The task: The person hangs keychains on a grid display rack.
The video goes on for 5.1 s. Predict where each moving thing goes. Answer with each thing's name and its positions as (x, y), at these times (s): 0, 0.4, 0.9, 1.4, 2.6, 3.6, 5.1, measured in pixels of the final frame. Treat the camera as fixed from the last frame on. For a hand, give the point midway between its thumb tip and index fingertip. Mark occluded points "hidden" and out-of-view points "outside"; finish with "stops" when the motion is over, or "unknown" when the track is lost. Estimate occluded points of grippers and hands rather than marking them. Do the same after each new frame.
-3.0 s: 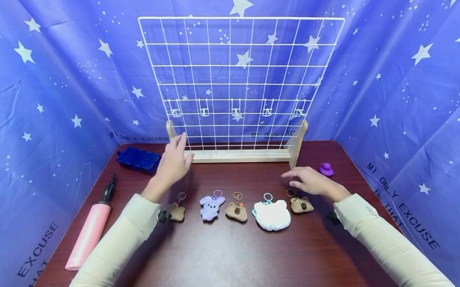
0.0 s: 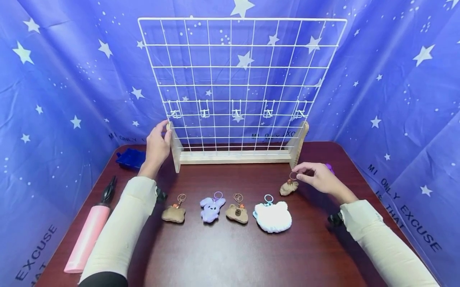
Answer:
brown capybara plush keychain: (289, 187) (292, 185) (289, 175) (291, 165) (298, 139) (297, 135) (294, 134)
right hand: (299, 175) (301, 168) (300, 159) (303, 148) (312, 121) (311, 117) (291, 161)

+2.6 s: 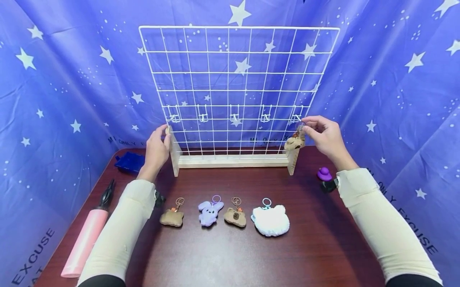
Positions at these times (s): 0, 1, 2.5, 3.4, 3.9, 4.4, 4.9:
right hand: (308, 124) (307, 120) (288, 164) (272, 191) (269, 199) stops

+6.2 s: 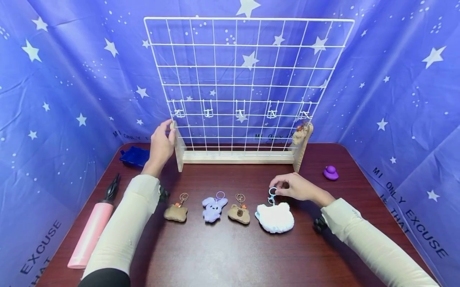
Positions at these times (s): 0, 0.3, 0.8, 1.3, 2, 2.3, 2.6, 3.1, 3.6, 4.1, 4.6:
white plush keychain: (275, 218) (275, 214) (272, 203) (270, 196) (265, 181) (267, 179) (268, 170) (271, 161) (270, 153) (270, 146) (271, 141)
right hand: (277, 192) (276, 188) (277, 179) (275, 173) (275, 164) (276, 160) (279, 151) (281, 141) (281, 132) (281, 125) (282, 119)

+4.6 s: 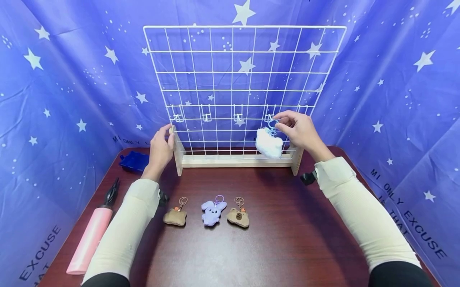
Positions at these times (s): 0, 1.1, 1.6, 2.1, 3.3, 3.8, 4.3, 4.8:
right hand: (279, 122) (280, 125) (273, 141) (262, 157) (244, 194) (243, 200) stops

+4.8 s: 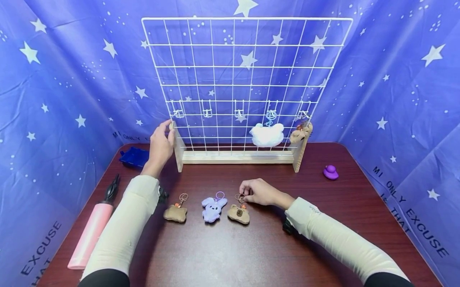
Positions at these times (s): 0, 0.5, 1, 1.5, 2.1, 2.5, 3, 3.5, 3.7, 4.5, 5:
brown capybara plush keychain: (239, 214) (239, 214) (239, 212) (241, 201) (242, 188) (242, 176) (242, 166) (240, 153) (240, 144) (240, 138) (240, 137)
right hand: (246, 198) (248, 198) (247, 192) (249, 183) (248, 171) (248, 159) (247, 147) (247, 133) (247, 127) (246, 119) (246, 118)

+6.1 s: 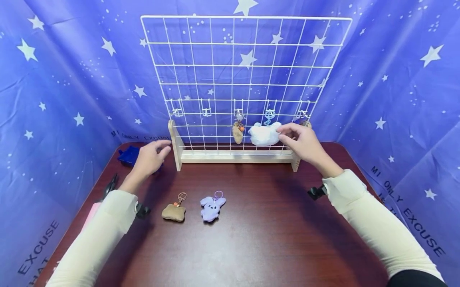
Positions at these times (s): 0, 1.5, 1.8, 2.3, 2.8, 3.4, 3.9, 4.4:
brown capybara plush keychain: (173, 213) (173, 214) (173, 214) (174, 213) (176, 211) (187, 193) (196, 183) (201, 167)
left hand: (172, 145) (183, 199) (181, 197) (180, 197) (181, 191) (186, 179) (194, 169) (199, 153)
right hand: (281, 133) (315, 122) stops

